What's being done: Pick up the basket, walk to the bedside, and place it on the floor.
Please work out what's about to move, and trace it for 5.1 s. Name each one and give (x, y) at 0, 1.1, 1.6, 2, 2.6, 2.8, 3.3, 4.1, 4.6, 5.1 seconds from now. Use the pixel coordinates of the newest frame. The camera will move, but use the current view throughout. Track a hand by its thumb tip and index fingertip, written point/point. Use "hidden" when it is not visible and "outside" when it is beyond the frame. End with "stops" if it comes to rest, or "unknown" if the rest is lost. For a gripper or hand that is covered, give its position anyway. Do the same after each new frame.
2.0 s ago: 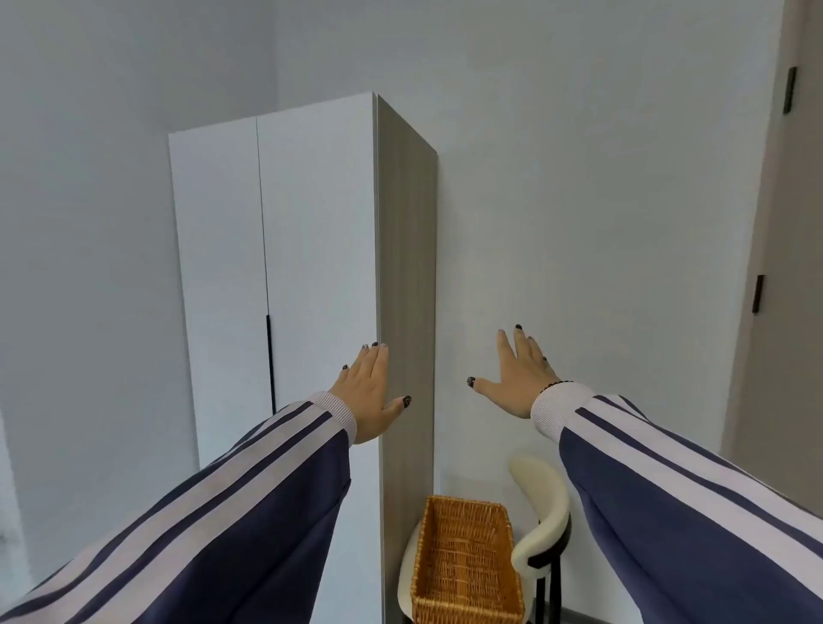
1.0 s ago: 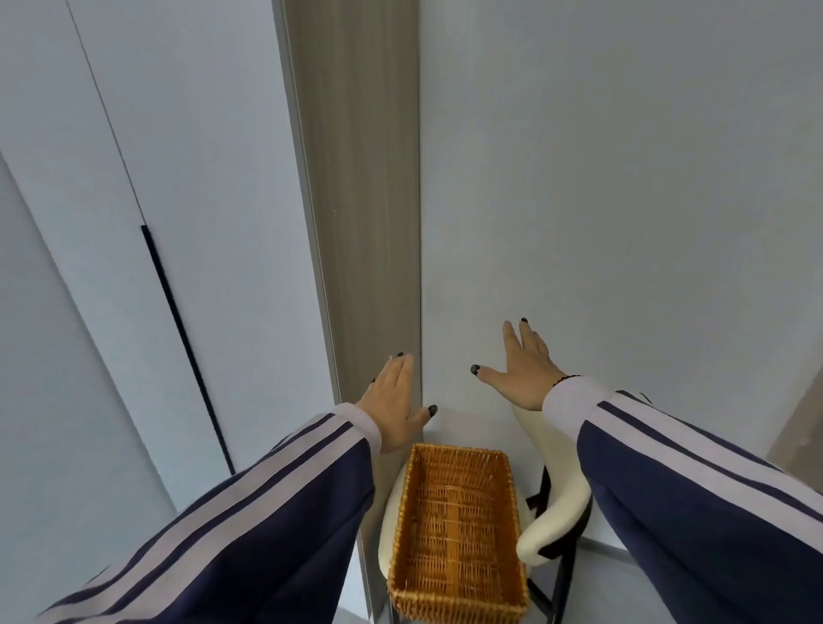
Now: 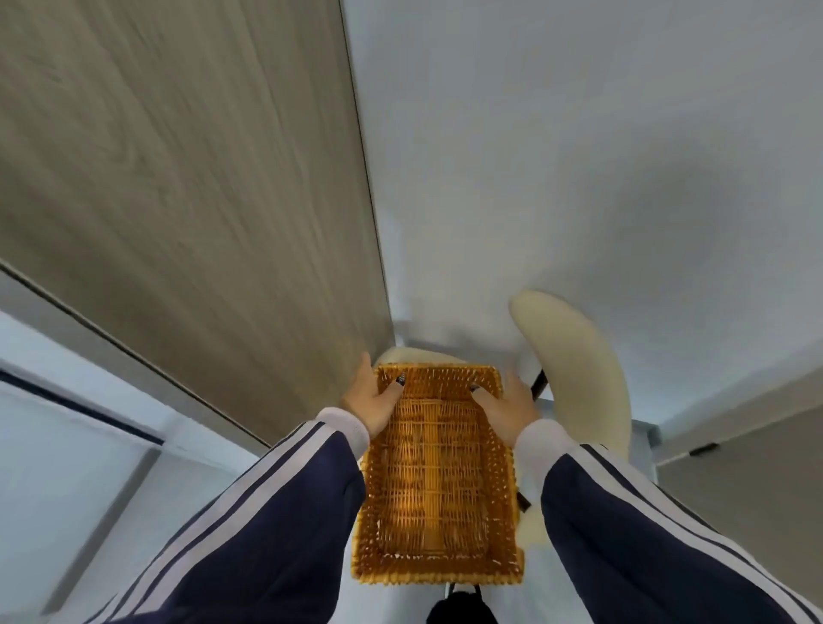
orange wicker basket: (437, 473) (438, 466) (427, 442) (442, 390) (494, 384) (504, 392) outside outside outside outside
left hand: (404, 379)/(366, 350) (392, 450)/(378, 449) (371, 420)/(364, 419) (367, 369)/(363, 365) (389, 378)/(388, 347) (390, 393)/(390, 353) outside/(300, 598) outside unknown
right hand: (473, 386)/(490, 375) (492, 451)/(507, 448) (485, 434)/(492, 435) (497, 380)/(503, 381) (603, 371)/(599, 377) (621, 396)/(615, 391) (649, 604)/(634, 588) outside outside outside

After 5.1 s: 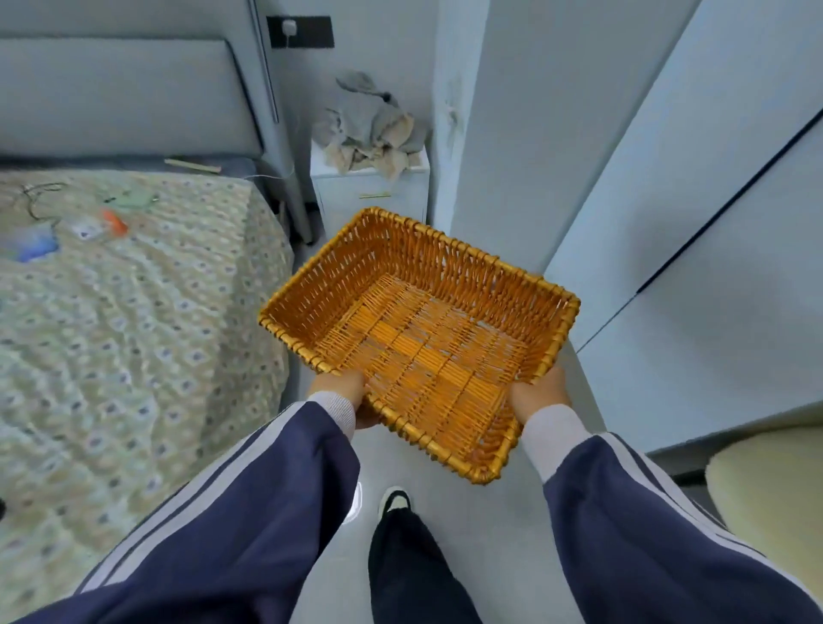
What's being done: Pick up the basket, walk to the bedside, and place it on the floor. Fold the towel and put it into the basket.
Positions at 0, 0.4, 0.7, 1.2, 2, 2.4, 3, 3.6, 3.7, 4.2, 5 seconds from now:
orange wicker basket: (420, 345) (394, 312) (387, 301) (373, 269) (373, 244) (374, 282) (382, 311) (376, 314) stops
left hand: (361, 378)/(361, 390) (297, 242)/(290, 287) (272, 236)/(253, 230) (268, 204)/(256, 201) (283, 169)/(278, 173) (292, 210)/(288, 210) (315, 261)/(313, 260) (326, 269)/(323, 268) (327, 266)/(324, 266) (327, 252)/(327, 253) (337, 127)/(345, 120)
right hand: (515, 383)/(534, 360) (472, 296)/(466, 286) (453, 250)/(456, 234) (405, 182)/(404, 172) (418, 145)/(414, 148) (405, 200)/(407, 202) (399, 246)/(405, 246) (401, 268)/(407, 264) (400, 267)/(407, 262) (389, 243)/(389, 242) (377, 126)/(374, 117)

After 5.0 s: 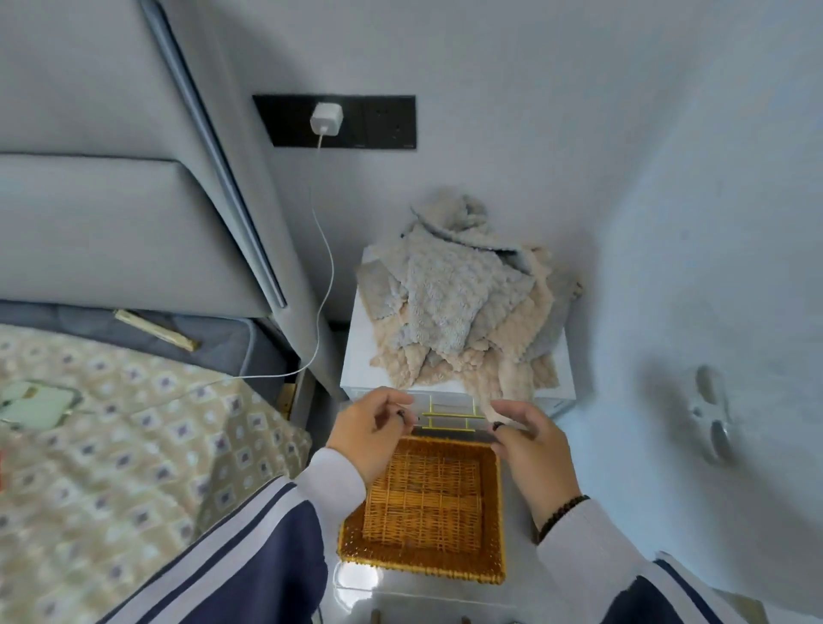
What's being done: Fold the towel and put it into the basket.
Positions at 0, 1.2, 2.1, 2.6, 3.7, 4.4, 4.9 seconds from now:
grey textured towel: (447, 289) (447, 289) (447, 289) (447, 289) (442, 279) (471, 266) (455, 334)
left hand: (393, 417)/(414, 404) (356, 245)/(375, 227) (408, 319)/(415, 310) (407, 326)/(414, 320) (391, 433)/(398, 402) (451, 400)/(420, 341) (459, 415)/(408, 350)
right hand: (497, 426)/(489, 402) (494, 247)/(482, 224) (455, 320)/(453, 302) (438, 340)/(447, 308) (461, 337)/(457, 346) (509, 279)/(499, 276) (430, 375)/(429, 381)

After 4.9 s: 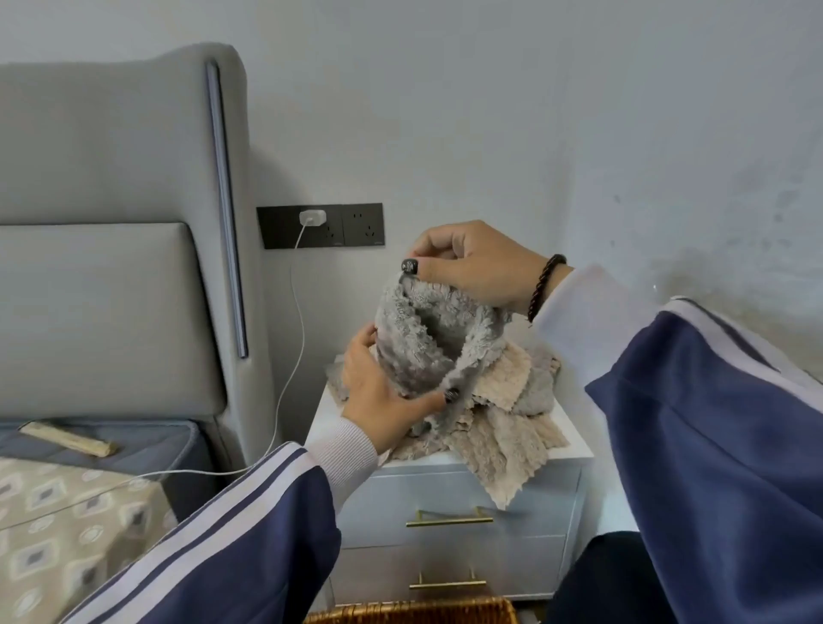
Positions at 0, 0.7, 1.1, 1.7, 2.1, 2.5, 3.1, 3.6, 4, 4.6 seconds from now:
grey textured towel: (435, 337) (418, 455) (403, 428) (400, 406) (403, 419) (431, 475) (420, 231) (399, 462) (409, 476) (401, 448)
pile of grey and beige towels: (495, 405) (439, 374) (437, 348) (438, 337) (434, 345) stops
left hand: (450, 389)/(383, 320) (370, 467)/(388, 438) (383, 425)/(397, 377) (380, 395)/(391, 374) (375, 416)/(394, 390) (355, 444)/(387, 441) (323, 233)/(350, 192) (313, 486)/(365, 456) (332, 423)/(329, 409) (348, 407)/(347, 394)
right hand: (406, 265)/(406, 274) (449, 449)/(448, 424) (420, 419)/(430, 370) (421, 391)/(424, 365) (448, 392)/(436, 391) (456, 430)/(465, 426) (495, 191)/(486, 185) (470, 490)/(461, 491) (436, 412)/(434, 414) (445, 378)/(455, 378)

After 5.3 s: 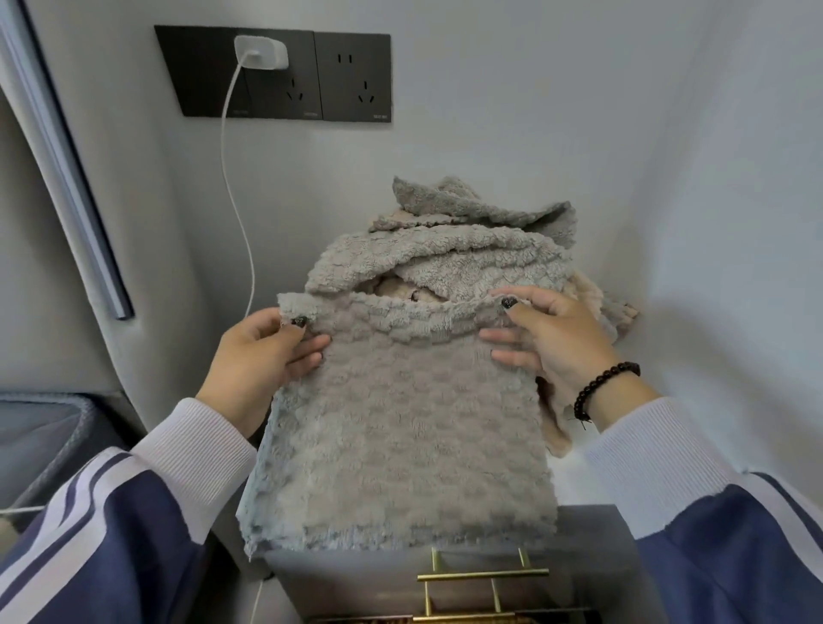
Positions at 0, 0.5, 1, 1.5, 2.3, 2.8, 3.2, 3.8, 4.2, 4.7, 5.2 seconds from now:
grey textured towel: (405, 431) (403, 428) (407, 455) (408, 460) (408, 463) (402, 460) (391, 458) (418, 451) (424, 461) (436, 468) (440, 486)
left hand: (304, 326)/(313, 318) (286, 334)/(286, 350) (284, 448)/(283, 410) (285, 477)/(252, 409) (293, 472)/(245, 404) (369, 462)/(364, 388) (365, 463)/(337, 385) (335, 432)/(322, 407) (316, 404)/(313, 404) (335, 388)/(315, 399) (405, 384)/(396, 373)
right hand: (503, 308)/(484, 293) (504, 326)/(495, 336) (527, 469)/(499, 426) (522, 479)/(540, 423) (520, 471)/(535, 440) (417, 460)/(393, 429) (420, 460)/(433, 389) (493, 405)/(509, 379) (525, 378)/(544, 405) (553, 423)/(579, 420) (544, 510)/(498, 486)

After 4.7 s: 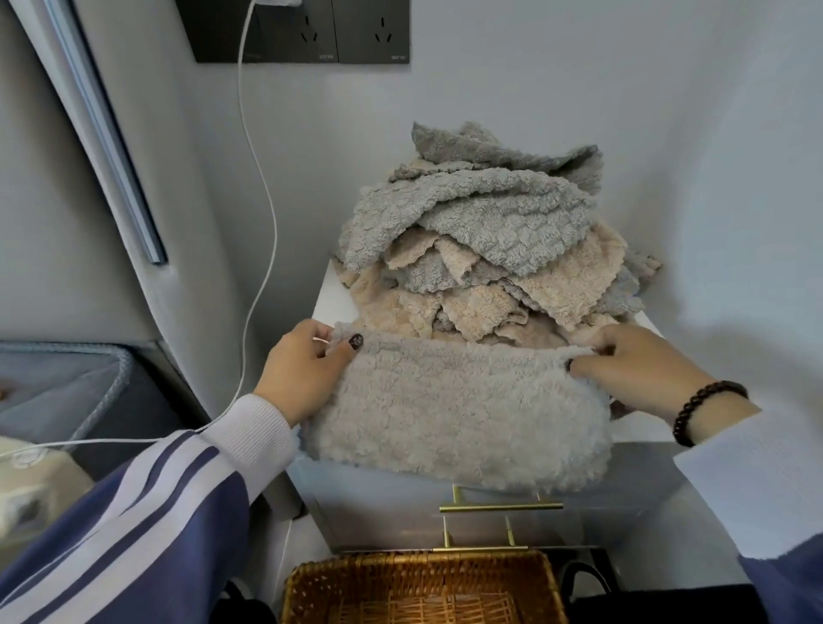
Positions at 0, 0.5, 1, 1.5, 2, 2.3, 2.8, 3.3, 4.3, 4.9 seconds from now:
grey textured towel: (457, 409) (462, 424) (501, 405) (468, 448) (475, 442) (482, 441) (488, 352) (464, 416) (452, 397) (452, 398)
left hand: (357, 336)/(338, 346) (425, 333)/(416, 323) (445, 310)/(476, 330) (412, 434)/(420, 429) (432, 423)/(427, 411) (444, 414)/(420, 403) (424, 337)/(426, 310) (414, 473)/(437, 438) (416, 347)/(383, 379) (380, 344)/(381, 338)
right hand: (571, 368)/(598, 363) (563, 442)/(519, 420) (542, 337)/(554, 350) (483, 386)/(501, 409) (497, 366)/(526, 394) (489, 357)/(513, 361) (504, 312)/(522, 296) (493, 459)/(496, 437) (482, 366)/(513, 351) (491, 364)/(505, 360)

